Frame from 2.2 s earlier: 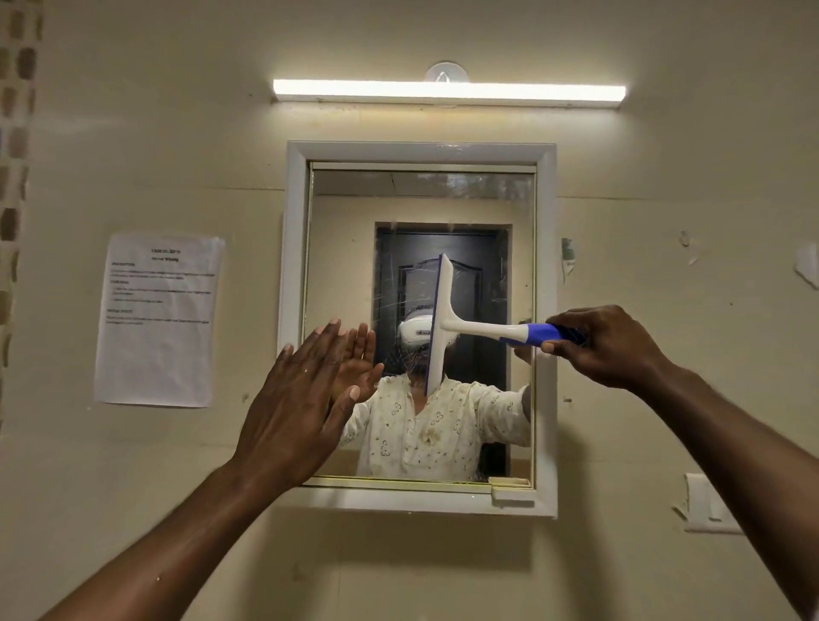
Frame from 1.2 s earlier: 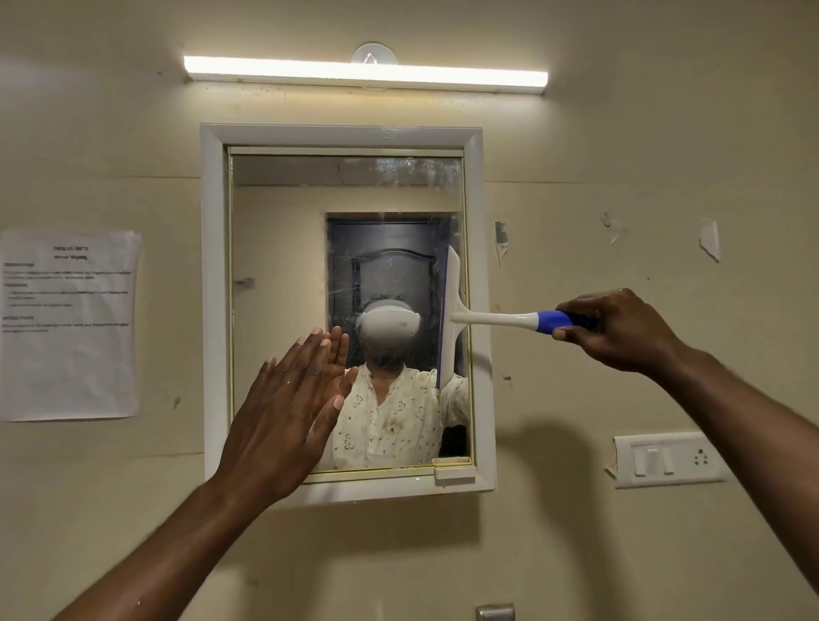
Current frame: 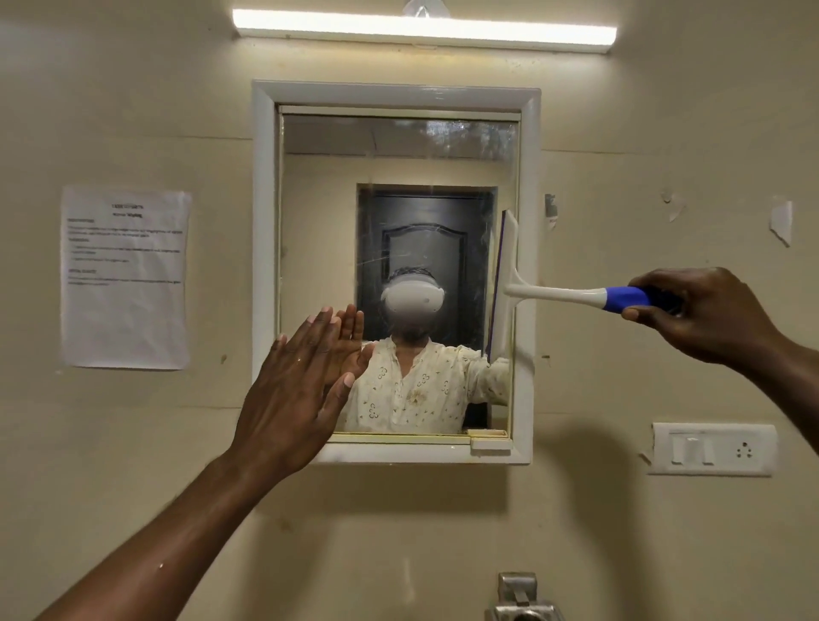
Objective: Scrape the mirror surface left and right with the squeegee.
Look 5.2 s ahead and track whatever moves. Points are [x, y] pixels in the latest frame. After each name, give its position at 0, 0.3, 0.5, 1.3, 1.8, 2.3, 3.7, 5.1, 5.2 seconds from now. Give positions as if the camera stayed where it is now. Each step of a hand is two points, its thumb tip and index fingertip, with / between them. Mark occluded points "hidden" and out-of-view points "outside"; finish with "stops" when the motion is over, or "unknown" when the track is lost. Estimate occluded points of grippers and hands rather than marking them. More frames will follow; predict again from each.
white and blue squeegee: [559, 294] [446, 334] [378, 338] [332, 346] [357, 350] [400, 357] [528, 368] [447, 379] [411, 380]
left hand: [348, 375]/[334, 315] [281, 381]/[266, 320] [235, 382]/[218, 320] [199, 391]/[183, 328] [224, 398]/[210, 338] [276, 397]/[267, 344] [370, 429]/[371, 431] [294, 414]/[277, 436] [261, 417]/[240, 437]
right hand: [627, 312]/[631, 293] [506, 349]/[508, 326] [427, 355]/[432, 327] [378, 359]/[384, 332] [404, 361]/[408, 334] [447, 370]/[450, 342] [589, 383]/[590, 368] [502, 403]/[506, 378] [461, 406]/[468, 376]

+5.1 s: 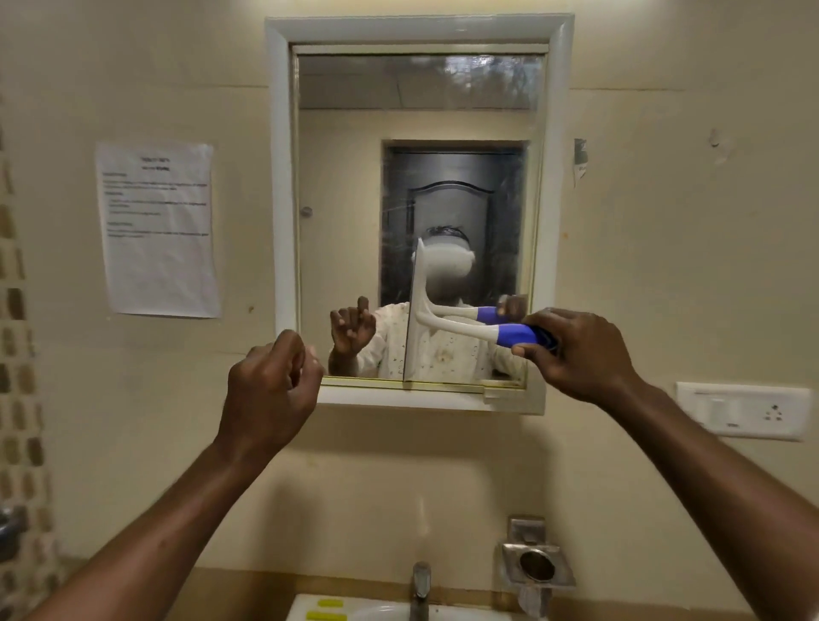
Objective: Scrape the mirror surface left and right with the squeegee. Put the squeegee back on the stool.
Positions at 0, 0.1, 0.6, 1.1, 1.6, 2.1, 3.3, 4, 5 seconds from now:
white and blue squeegee: [461, 328] [424, 328] [356, 323] [397, 327] [438, 329] [475, 330] [584, 333] [591, 339] [469, 258]
left hand: [311, 353]/[295, 372] [281, 354]/[262, 371] [215, 361]/[198, 376] [258, 366]/[244, 380] [302, 363]/[289, 376] [344, 371]/[331, 379] [407, 384]/[398, 385] [443, 397]/[436, 396] [412, 399]/[412, 372]
right hand: [514, 352]/[520, 328] [473, 354]/[481, 326] [398, 346]/[409, 320] [444, 348]/[450, 318] [488, 351]/[494, 320] [528, 355]/[534, 329] [650, 355]/[657, 341] [664, 366]/[673, 349] [480, 322]/[480, 318]

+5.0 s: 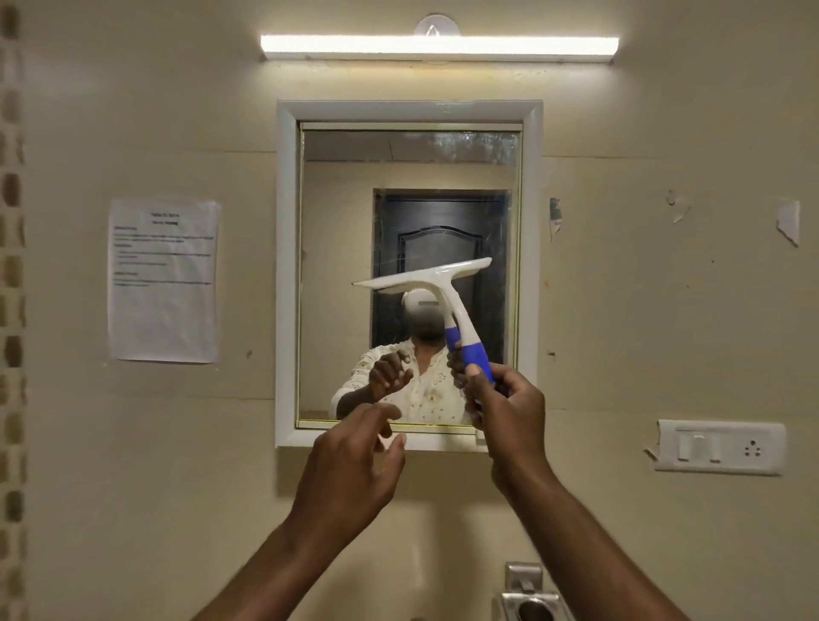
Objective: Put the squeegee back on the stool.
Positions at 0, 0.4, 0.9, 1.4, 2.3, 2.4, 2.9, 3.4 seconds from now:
white and blue squeegee: [457, 309] [383, 299] [241, 334] [68, 462] outside outside outside outside
left hand: [407, 442]/[406, 416] [393, 422]/[386, 380] [256, 433]/[254, 406] [72, 562]/[65, 546] outside outside outside outside
right hand: [468, 367]/[469, 364] [377, 367]/[383, 360] [234, 403]/[242, 395] [32, 565]/[29, 547] outside outside outside outside

